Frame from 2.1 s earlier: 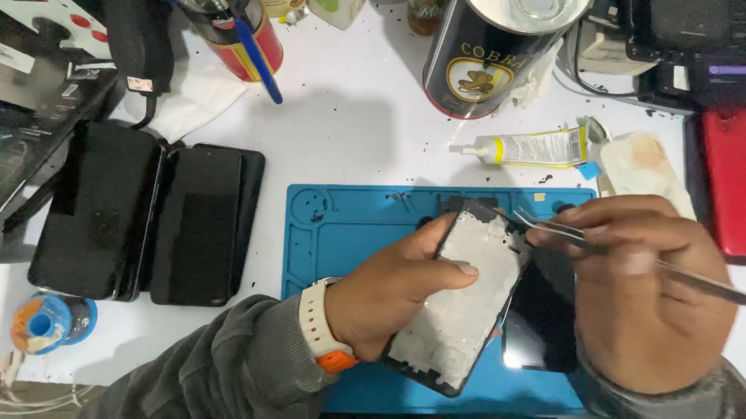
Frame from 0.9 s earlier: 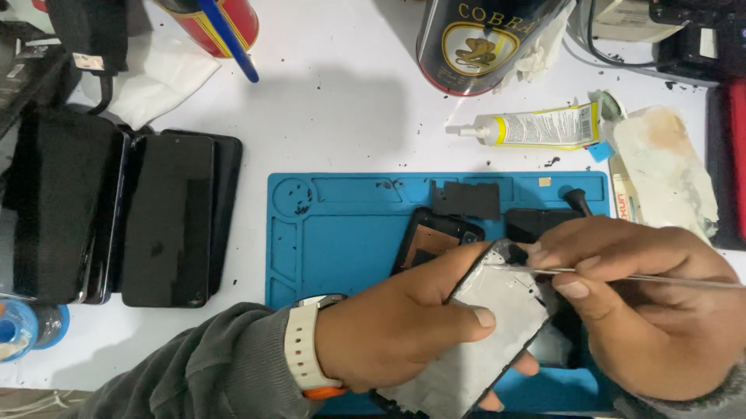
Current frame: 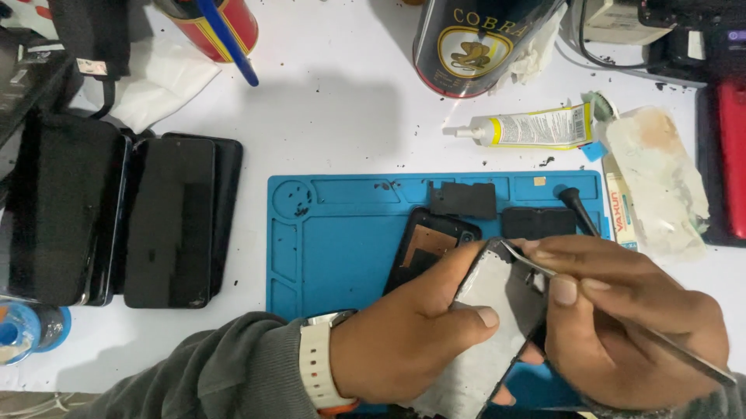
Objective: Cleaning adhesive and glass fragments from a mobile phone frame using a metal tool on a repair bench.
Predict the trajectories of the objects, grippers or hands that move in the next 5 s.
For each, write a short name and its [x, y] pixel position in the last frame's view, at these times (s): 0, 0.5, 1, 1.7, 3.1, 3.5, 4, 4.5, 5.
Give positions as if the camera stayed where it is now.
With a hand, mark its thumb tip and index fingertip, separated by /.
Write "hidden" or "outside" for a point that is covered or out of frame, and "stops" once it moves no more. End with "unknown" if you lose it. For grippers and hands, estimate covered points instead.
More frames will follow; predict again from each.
silver and black phone frame: [476, 342] [477, 340] [477, 341] [480, 345] [461, 341] [462, 339] [466, 321] [471, 327] [468, 330]
curved metal tweezers: [615, 317] [618, 314] [607, 323] [608, 291] [606, 285] [595, 314] [606, 297] [606, 303] [599, 301]
left hand: [496, 310]/[522, 254] [497, 303]/[518, 245] [499, 305]/[519, 249] [499, 310]/[526, 273] [403, 206]/[538, 246] [402, 208]/[527, 252] [408, 204]/[532, 226] [491, 284]/[530, 220] [489, 282]/[523, 219]
right hand: [559, 277]/[571, 278] [561, 276]/[576, 279] [554, 286]/[579, 289] [545, 282]/[562, 276] [549, 274]/[557, 262] [588, 314]/[541, 295] [586, 311]/[576, 276] [564, 292]/[586, 273] [553, 286]/[559, 262]

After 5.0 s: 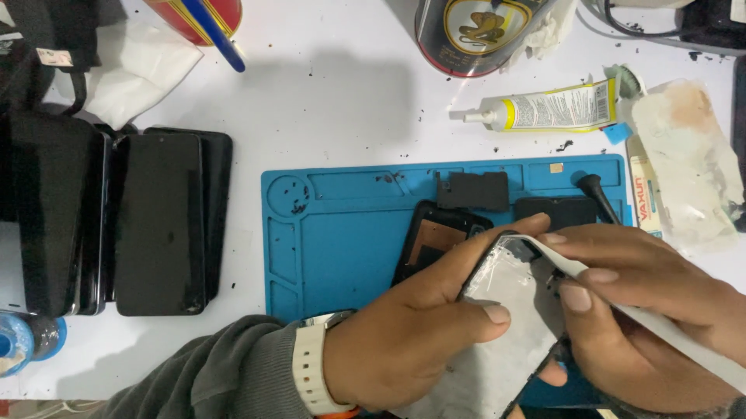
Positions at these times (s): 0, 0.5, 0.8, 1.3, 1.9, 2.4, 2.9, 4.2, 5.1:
silver and black phone frame: [480, 345] [484, 347] [483, 348] [480, 344] [478, 345] [474, 346] [467, 340] [459, 318] [467, 305]
curved metal tweezers: [627, 310] [630, 313] [629, 313] [626, 313] [611, 322] [607, 306] [581, 323] [542, 340] [564, 325]
left hand: [505, 298]/[539, 216] [508, 301]/[546, 222] [506, 300]/[544, 223] [507, 295]/[539, 219] [408, 214]/[538, 221] [407, 216]/[535, 215] [391, 210]/[525, 212] [378, 190]/[521, 189] [371, 184]/[523, 180]
right hand: [573, 291]/[582, 265] [576, 292]/[588, 273] [570, 291]/[575, 276] [566, 294]/[566, 272] [549, 305]/[549, 286] [550, 288]/[548, 278] [528, 311]/[521, 291] [497, 333]/[482, 311] [495, 298]/[471, 297]

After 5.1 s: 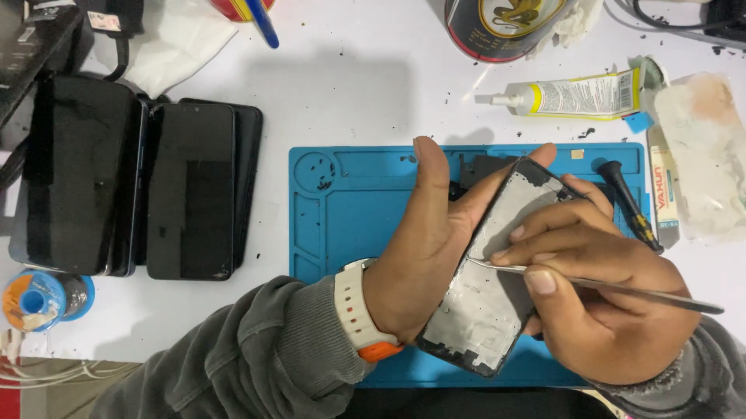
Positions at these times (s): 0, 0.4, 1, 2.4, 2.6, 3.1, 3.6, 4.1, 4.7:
silver and black phone frame: [499, 267] [500, 272] [497, 265] [465, 192] [459, 184] [576, 171] [596, 201] [576, 195] [586, 208]
curved metal tweezers: [594, 285] [575, 306] [562, 312] [597, 223] [598, 232] [637, 239] [673, 245] [707, 251] [637, 264]
left hand: [416, 142]/[555, 152] [412, 145]/[556, 156] [407, 135]/[550, 153] [431, 139]/[431, 62] [420, 136]/[411, 59] [476, 172]/[479, 135] [521, 226]/[533, 179] [507, 223]/[517, 192] [525, 239]/[540, 201]
right hand: [528, 260]/[499, 263] [521, 300]/[511, 283] [509, 303]/[504, 295] [550, 241]/[522, 219] [529, 257]/[526, 249] [691, 158]/[689, 136] [681, 146]/[725, 114] [709, 200]/[639, 216] [634, 307]/[602, 240]

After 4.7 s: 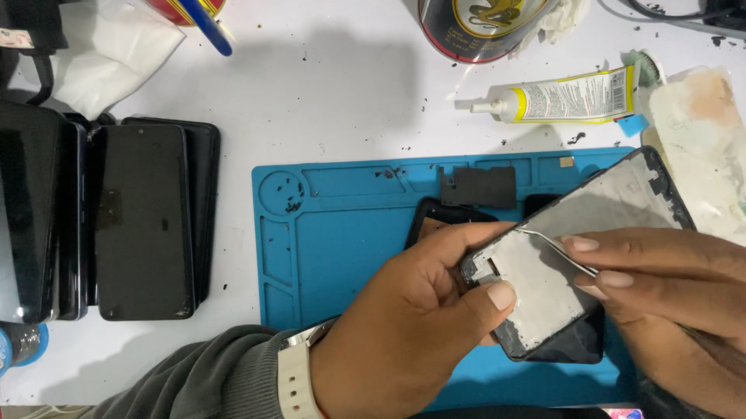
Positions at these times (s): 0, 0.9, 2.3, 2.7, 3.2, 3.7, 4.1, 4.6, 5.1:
silver and black phone frame: [578, 247] [574, 248] [585, 249] [588, 244] [585, 244] [569, 252] [570, 259] stops
curved metal tweezers: [635, 297] [605, 294] [604, 331] [584, 343] [645, 332] [620, 296] [613, 310] [631, 284] [629, 302]
left hand: [510, 286]/[527, 231] [510, 287]/[525, 229] [520, 294]/[535, 225] [518, 296]/[531, 226] [518, 292]/[536, 225] [505, 299]/[520, 234] [511, 302]/[528, 241] stops
right hand: [631, 343]/[596, 271] [623, 291]/[559, 243] [557, 309]/[551, 269] [563, 322]/[556, 310] [569, 297]/[582, 283] [581, 286]/[530, 260] [634, 363]/[574, 294] [576, 275]/[574, 282] [606, 324]/[560, 285]

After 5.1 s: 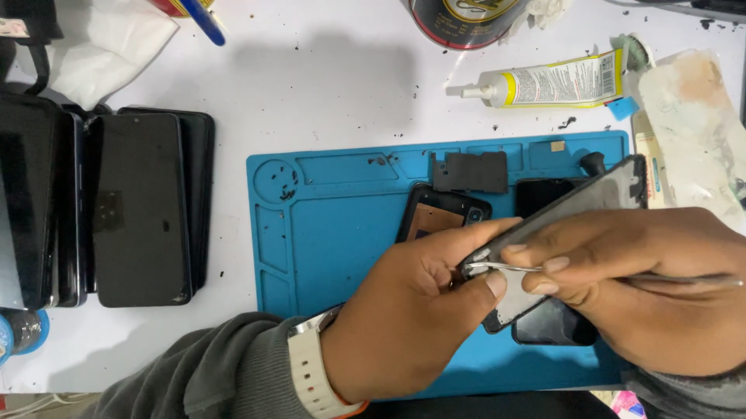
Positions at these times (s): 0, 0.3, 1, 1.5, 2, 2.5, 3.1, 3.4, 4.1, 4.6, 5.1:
curved metal tweezers: [615, 277] [624, 249] [614, 270] [641, 254] [638, 246] [638, 249] [618, 292] [619, 294] [582, 307] [605, 310] [612, 318]
right hand: [595, 301]/[547, 263] [562, 245]/[562, 242] [609, 309]/[554, 264] [568, 226]/[591, 241] [560, 234]/[577, 250] [566, 224]/[593, 244] [591, 295]/[559, 247] [598, 312]/[554, 269] [552, 317]/[540, 321] [593, 333]/[558, 277] [555, 288]/[612, 310]

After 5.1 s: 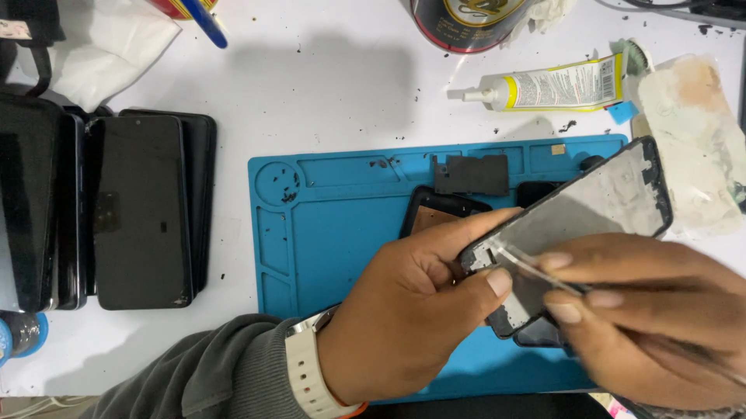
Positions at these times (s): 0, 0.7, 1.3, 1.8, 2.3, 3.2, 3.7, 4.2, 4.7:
silver and black phone frame: [568, 233] [579, 229] [595, 234] [597, 233] [597, 232] [596, 231] [582, 230] [591, 230] [598, 231]
curved metal tweezers: [618, 322] [588, 342] [593, 344] [586, 347] [590, 343] [636, 339] [622, 335] [619, 348] [600, 352]
left hand: [506, 276]/[533, 214] [511, 284]/[529, 212] [515, 288]/[534, 216] [511, 289]/[537, 217] [516, 288]/[539, 218] stops
right hand: [560, 292]/[618, 314] [546, 352]/[545, 287] [533, 353]/[552, 316] [526, 349]/[540, 325] [535, 347]/[546, 310] [572, 308]/[585, 283] [543, 331]/[554, 299] [552, 343]/[584, 320] [541, 353]/[566, 333]

